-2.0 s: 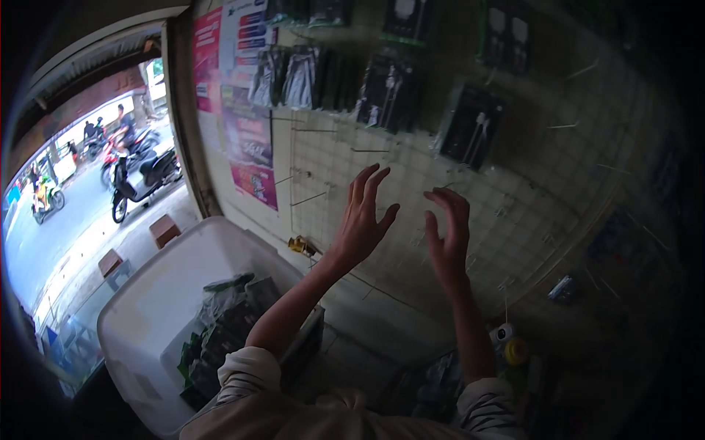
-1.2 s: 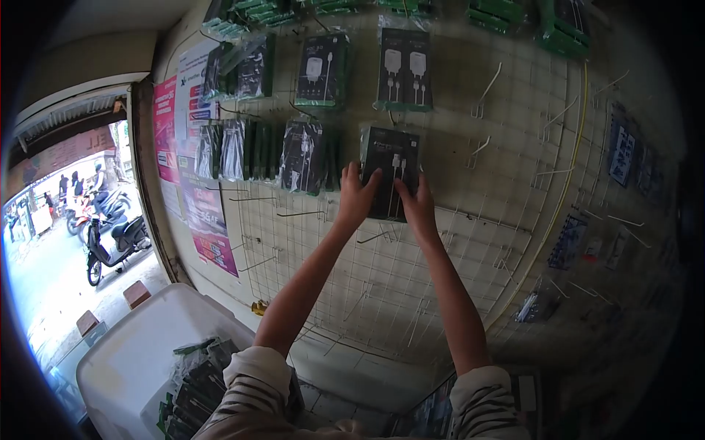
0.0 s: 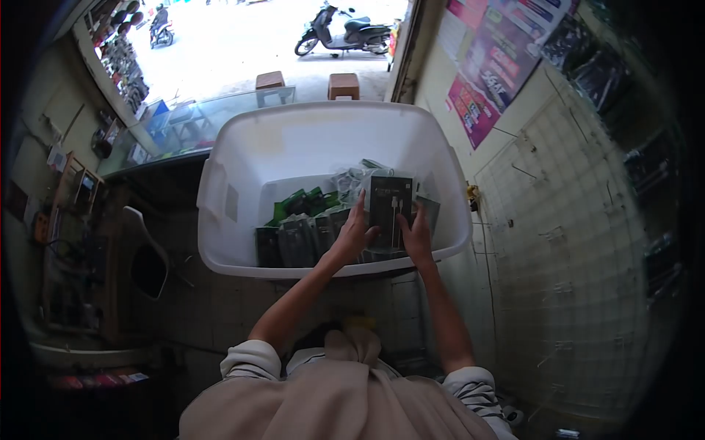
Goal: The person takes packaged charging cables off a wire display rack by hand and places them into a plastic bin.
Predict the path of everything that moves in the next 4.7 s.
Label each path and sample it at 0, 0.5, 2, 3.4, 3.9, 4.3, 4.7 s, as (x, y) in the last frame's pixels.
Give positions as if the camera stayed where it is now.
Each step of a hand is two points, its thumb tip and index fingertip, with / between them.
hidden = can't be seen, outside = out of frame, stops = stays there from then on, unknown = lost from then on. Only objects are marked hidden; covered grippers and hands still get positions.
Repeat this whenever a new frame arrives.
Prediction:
black boxed charging cable: (389, 212) (388, 227) hidden hidden hidden hidden hidden
left hand: (376, 231)/(358, 190) (382, 239)/(370, 201) unknown
right hand: (399, 215)/(413, 203) (405, 236)/(416, 218) unknown

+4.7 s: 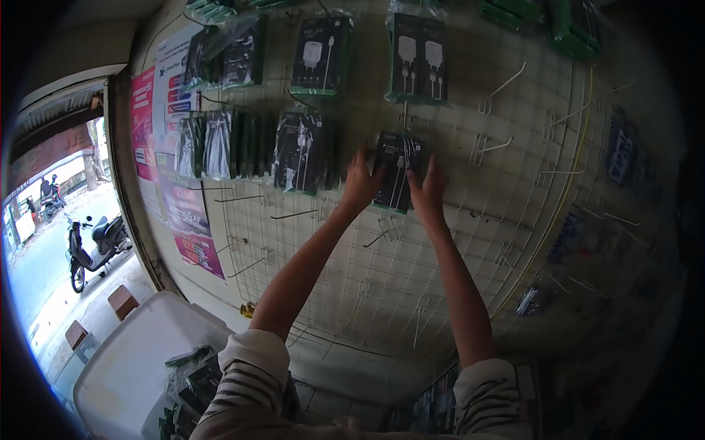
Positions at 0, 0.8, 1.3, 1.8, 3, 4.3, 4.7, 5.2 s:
black boxed charging cable: (397, 172) (401, 167) (396, 165) (226, 321) hidden hidden hidden hidden
left hand: (385, 167)/(367, 139) (386, 167)/(377, 154) (373, 169)/(365, 150) (216, 333)/(181, 308) (296, 247)/(288, 220) (377, 158)/(360, 136) (405, 103)/(407, 93) (401, 110)/(402, 103)
right hand: (408, 172)/(436, 153) (406, 169)/(427, 156) (403, 176)/(435, 147) (232, 321)/(237, 295) (341, 244)/(339, 222) (413, 171)/(415, 170) (414, 176)/(420, 174) (421, 182)/(426, 175)

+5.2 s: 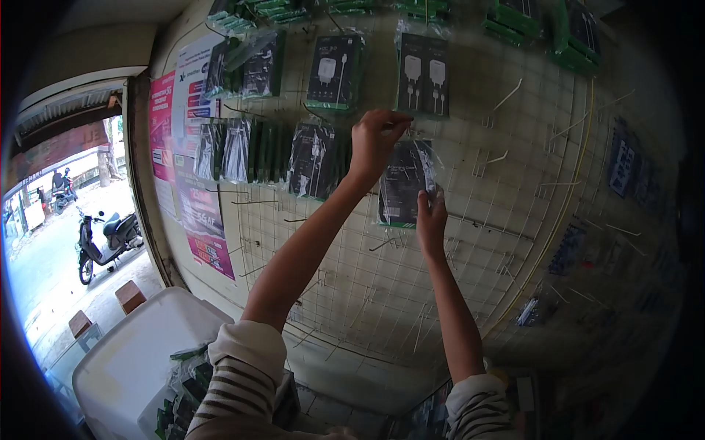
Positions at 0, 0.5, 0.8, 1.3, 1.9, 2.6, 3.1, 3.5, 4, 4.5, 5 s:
black cable box in loose plastic wrap: (407, 184) (408, 180) (391, 188) (236, 281) (150, 414) (188, 423) hidden hidden hidden hidden hidden
black boxed charging cable: (312, 161) (312, 161) (312, 161) (312, 161) (312, 161) (312, 161) (312, 161) (312, 161) (309, 156) (294, 150) (188, 320)
left hand: (405, 125)/(406, 119) (402, 129)/(403, 113) (380, 161)/(355, 126) (233, 302)/(207, 280) (158, 429)/(137, 417) (181, 432)/(166, 422) (221, 307)/(219, 284) (293, 187)/(279, 165) (290, 163)/(294, 163) (274, 162)/(276, 158) (185, 330)/(148, 307)
right hand: (423, 191)/(429, 185) (426, 193)/(433, 180) (408, 209)/(419, 193) (255, 298)/(270, 260) (169, 416)/(149, 403) (186, 427)/(175, 422) (264, 293)/(255, 282) (322, 181)/(344, 162) (316, 161)/(339, 144) (305, 164)/(330, 136) (204, 324)/(204, 301)

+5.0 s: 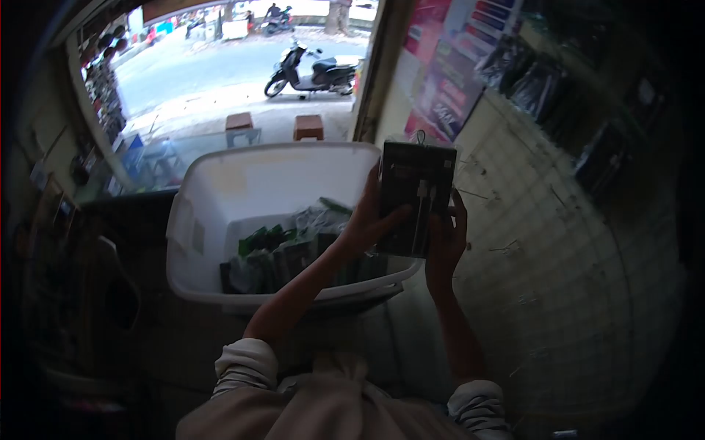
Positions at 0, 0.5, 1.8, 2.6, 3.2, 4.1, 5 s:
black boxed charging cable: (415, 198) (256, 262) hidden hidden hidden hidden hidden
black boxed charging cable: (603, 161) hidden (613, 167) (610, 147) (443, 167) (253, 271) hidden
left hand: (408, 206)/(383, 155) (256, 268)/(233, 255) (586, 156)/(587, 127) (602, 131)/(596, 119) (431, 170)/(415, 133) (264, 277)/(252, 258) (594, 167)/(599, 149)
right hand: (432, 215)/(448, 194) (262, 258)/(270, 253) (622, 169)/(636, 169) (621, 141)/(626, 144) (451, 170)/(465, 161) (273, 272)/(269, 252) (618, 205)/(622, 189)

